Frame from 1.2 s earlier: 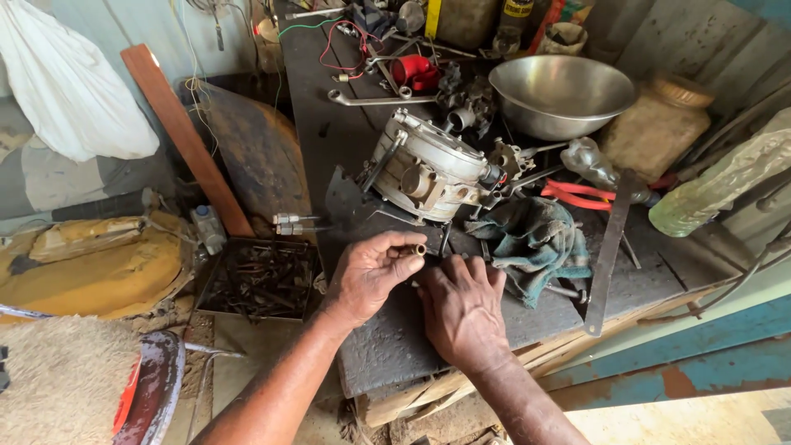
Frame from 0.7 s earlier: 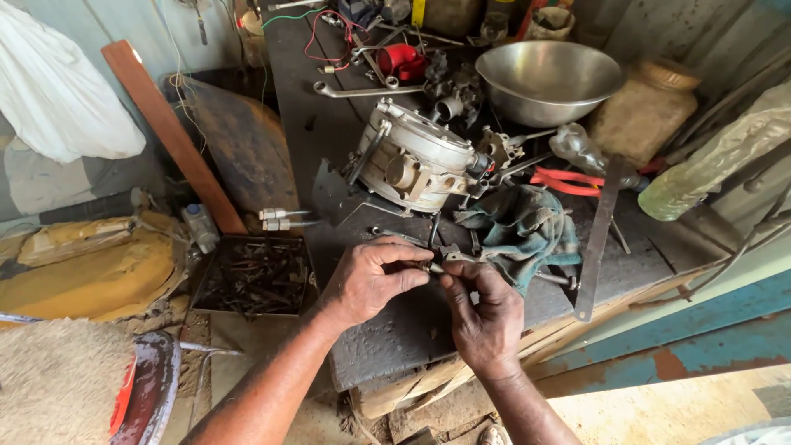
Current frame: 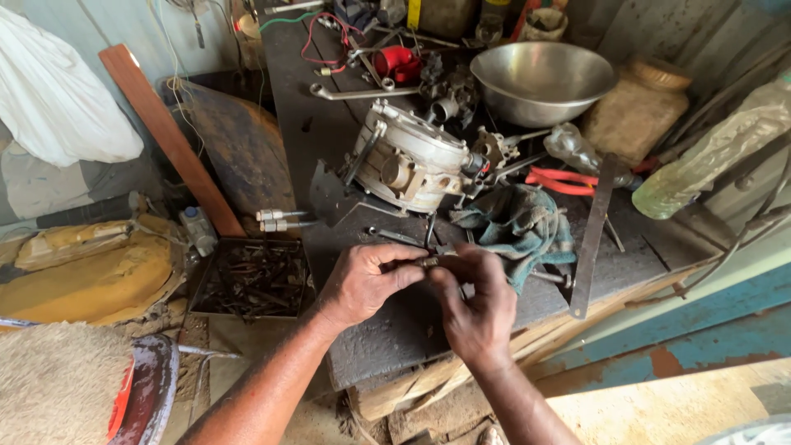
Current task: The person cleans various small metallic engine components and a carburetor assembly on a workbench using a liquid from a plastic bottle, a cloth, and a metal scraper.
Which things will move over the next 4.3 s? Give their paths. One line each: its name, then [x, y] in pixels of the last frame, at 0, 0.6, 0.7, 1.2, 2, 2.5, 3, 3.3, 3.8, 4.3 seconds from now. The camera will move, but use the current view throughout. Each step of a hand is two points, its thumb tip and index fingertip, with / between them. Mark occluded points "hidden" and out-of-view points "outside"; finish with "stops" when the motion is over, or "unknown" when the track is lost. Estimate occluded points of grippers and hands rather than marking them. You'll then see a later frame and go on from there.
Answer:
small brass tube fitting: [426, 262] [418, 251] [415, 258] [420, 257] [415, 254] [402, 239] [412, 246] [407, 243] [399, 239] [409, 250]
dirty teal cloth: [519, 229] [519, 229] [519, 229] [519, 229] [519, 229] [519, 229] [473, 213] [474, 225] [478, 227] [487, 243]
left hand: [422, 274]/[424, 252] [416, 263]/[422, 251] [417, 264]/[423, 251] [419, 269]/[423, 254] [413, 267]/[417, 250] [403, 247]/[410, 231] [412, 260]/[416, 242] [412, 267]/[418, 253] [401, 247]/[405, 230] [401, 258]/[404, 243]
right hand: [437, 267]/[454, 250] [440, 282]/[434, 253] [435, 288]/[427, 260] [439, 282]/[441, 261] [434, 292]/[443, 246] [496, 256]/[506, 240] [471, 235]/[472, 238] [417, 246]/[424, 245] [476, 231]/[482, 220] [410, 267]/[417, 259]

